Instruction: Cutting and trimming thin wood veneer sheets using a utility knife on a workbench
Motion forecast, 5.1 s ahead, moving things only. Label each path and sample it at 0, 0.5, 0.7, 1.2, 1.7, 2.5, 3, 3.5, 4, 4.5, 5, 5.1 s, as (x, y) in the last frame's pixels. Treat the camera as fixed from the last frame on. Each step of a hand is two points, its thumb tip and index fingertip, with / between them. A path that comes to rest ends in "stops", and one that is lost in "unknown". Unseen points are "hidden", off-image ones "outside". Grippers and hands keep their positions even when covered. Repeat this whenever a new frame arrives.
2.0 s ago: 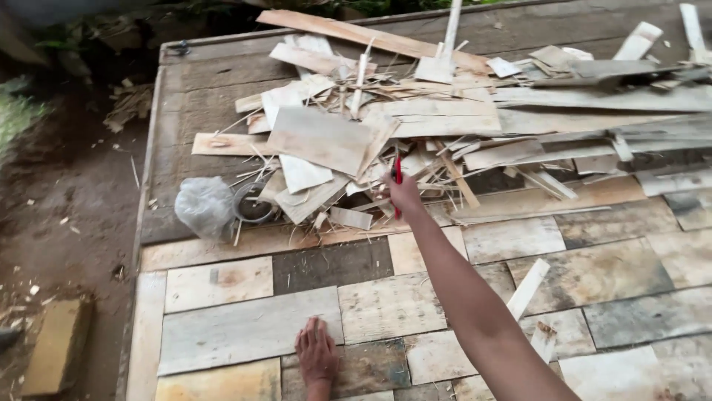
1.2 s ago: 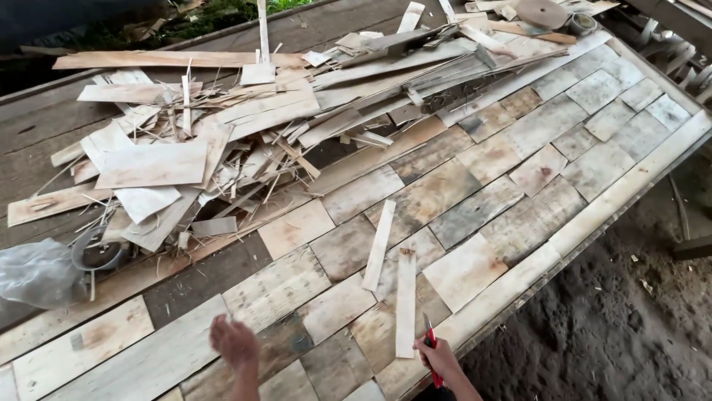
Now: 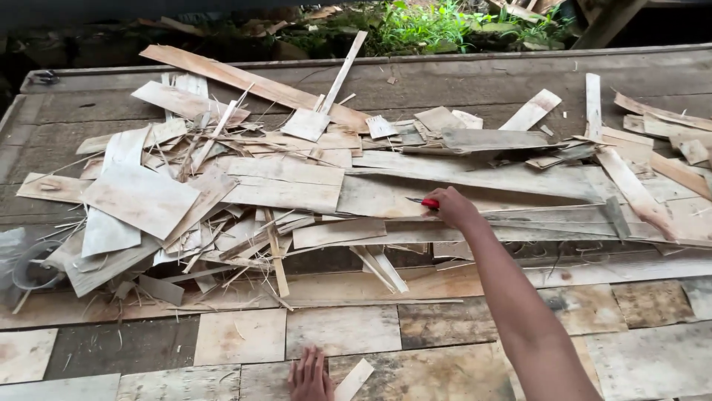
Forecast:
red utility knife: (429, 203) (428, 202) (428, 178) (431, 150) (367, 241) outside outside outside outside outside outside outside
long wide veneer sheet: (451, 200) (463, 196) (463, 183) (462, 173) (460, 255) outside outside outside outside outside outside outside
left hand: (325, 371)/(323, 350) (325, 369)/(324, 349) (326, 368)/(325, 350) (326, 366)/(325, 347) (326, 366)/(326, 347) outside outside outside outside outside outside outside
right hand: (424, 216)/(425, 204) (433, 196)/(427, 199) (429, 176)/(430, 174) (439, 150)/(428, 146) (373, 245)/(375, 255) outside outside outside outside outside outside outside

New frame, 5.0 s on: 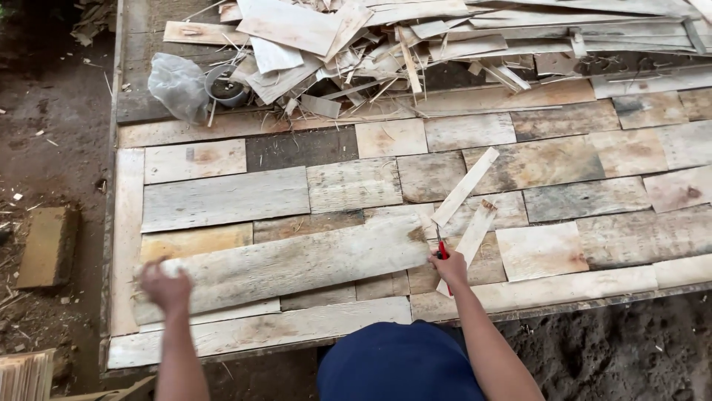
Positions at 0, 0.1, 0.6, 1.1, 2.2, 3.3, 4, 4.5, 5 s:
red utility knife: (443, 251) (444, 247) (456, 206) (457, 202) (483, 155) (485, 249) (473, 238) (435, 216) (405, 216)
long wide veneer sheet: (284, 267) (281, 265) (285, 267) (287, 263) (277, 265) (269, 265) (253, 267) (218, 293) (211, 293)
narrow pale veneer strip: (465, 186) (465, 186) (464, 183) (466, 179) (420, 109) (454, 67) stops
narrow veneer strip with brown tip: (469, 245) (469, 245) (469, 245) (469, 245) (469, 245) (471, 252) (462, 227) (423, 217) (397, 207)
left hand: (180, 269)/(163, 258) (232, 258)/(222, 244) (379, 280)/(375, 231) (380, 278)/(377, 229) (375, 273)/(373, 225) (365, 280)/(373, 223) (362, 276)/(365, 215) (319, 290)/(319, 238) (324, 279)/(316, 230)
right hand: (426, 257)/(430, 255) (431, 255)/(437, 253) (438, 207)/(457, 214) (437, 209)/(452, 216) (466, 150)/(468, 155) (457, 253)/(482, 255) (456, 233)/(465, 232) (415, 228)/(432, 230) (391, 226)/(409, 214)

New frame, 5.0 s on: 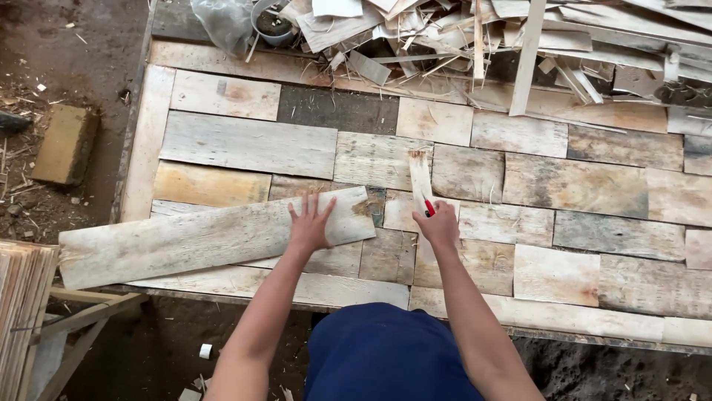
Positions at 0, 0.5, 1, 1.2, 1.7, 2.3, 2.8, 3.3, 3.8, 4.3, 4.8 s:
red utility knife: (429, 208) (380, 209) (372, 213) (372, 214) (375, 229) (374, 214) (373, 216) (378, 229) (377, 201) (383, 191) (476, 200)
left hand: (332, 251)/(336, 200) (364, 244)/(364, 202) (364, 242)/(364, 201) unknown
right hand: (412, 216)/(434, 208) (372, 216)/(383, 220) (362, 220)/(373, 226) (363, 220)/(372, 228) (370, 239)/(378, 242) (367, 220)/(375, 230) (365, 222)/(375, 230) (370, 237)/(378, 244) (367, 211)/(374, 212) (379, 205)/(380, 207) (451, 204)/(461, 207)

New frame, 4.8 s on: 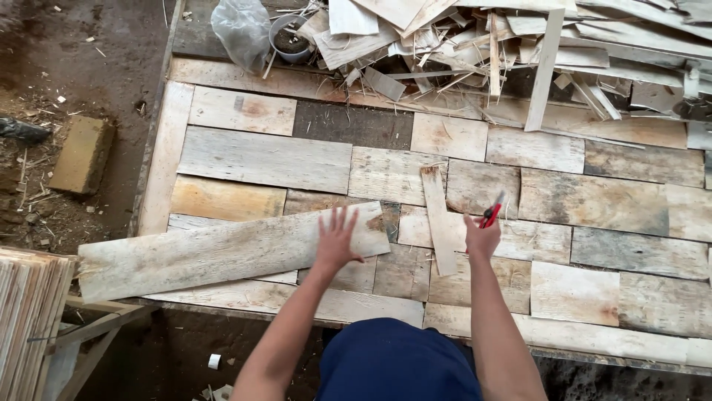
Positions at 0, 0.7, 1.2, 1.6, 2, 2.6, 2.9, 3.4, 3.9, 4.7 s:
red utility knife: (491, 214) (457, 227) (517, 255) (442, 241) (449, 229) (427, 185) (421, 149) (427, 142) (429, 148) (428, 149)
long wide veneer sheet: (234, 251) (233, 248) (246, 257) (288, 268) (293, 271) (245, 185) (251, 135) (265, 117) (266, 129) (266, 136)
narrow veneer strip with brown tip: (438, 221) (437, 215) (501, 235) stops
left hand: (365, 264)/(359, 210) (316, 268)/(321, 216) (321, 273)/(326, 218) (358, 297)/(369, 236) (333, 307)/(323, 238) (284, 227)/(298, 168) (284, 175)/(299, 122) (294, 157)/(310, 107) (297, 164)/(310, 116) (349, 101)/(354, 93)
right hand: (465, 217)/(476, 221) (430, 244)/(457, 235) (496, 250)/(508, 257) (426, 242)/(431, 252) (430, 231)/(435, 240) (406, 191)/(416, 199) (402, 159)/(411, 158) (406, 150)/(414, 150) (409, 158)/(416, 156) (409, 158)/(417, 157)

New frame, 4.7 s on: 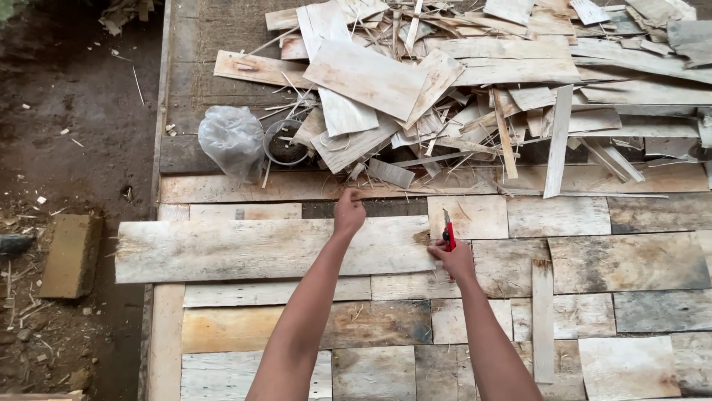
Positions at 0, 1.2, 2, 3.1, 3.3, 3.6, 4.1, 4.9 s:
long wide veneer sheet: (275, 248) (276, 250) (271, 245) (274, 228) stops
left hand: (359, 204)/(362, 193) (351, 194)/(358, 176) (282, 279)/(289, 221) (283, 261)/(291, 206) (284, 264)/(291, 210) stops

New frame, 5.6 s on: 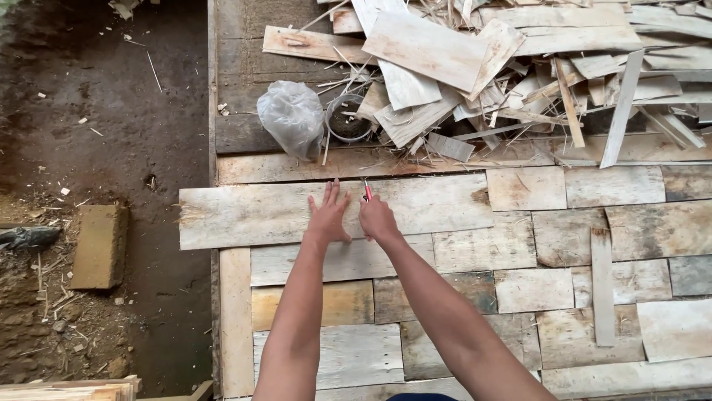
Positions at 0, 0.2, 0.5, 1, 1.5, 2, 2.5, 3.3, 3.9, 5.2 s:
red utility knife: (367, 194) (366, 196) (364, 196) (364, 194) (366, 222) (378, 253) (453, 310) (552, 346) (615, 328) (504, 346)
long wide veneer sheet: (335, 211) (334, 212) (333, 212) (333, 213) (334, 212) (332, 211) (340, 215) (405, 319) (435, 325) (431, 310)
narrow veneer strip with brown tip: (603, 286) (603, 286) (603, 286) (603, 286) (603, 286) (603, 286) (603, 286) (603, 286) (597, 286) (459, 311)
left hand: (350, 244)/(350, 195) (349, 243)/(350, 195) (350, 243)/(351, 195) (349, 244)/(350, 196) (349, 242)/(350, 195) (348, 242)/(349, 194) (351, 248)/(354, 192) (431, 347)/(423, 283) (458, 355)/(450, 296) (452, 315)/(442, 303)
right hand: (362, 200)/(367, 211) (361, 202)/(366, 214) (359, 203)/(366, 212) (360, 203)/(366, 212) (363, 228)/(367, 241) (370, 252)/(374, 264) (443, 298)/(440, 303) (565, 298)/(540, 329) (590, 313)/(613, 308) (483, 344)/(482, 335)

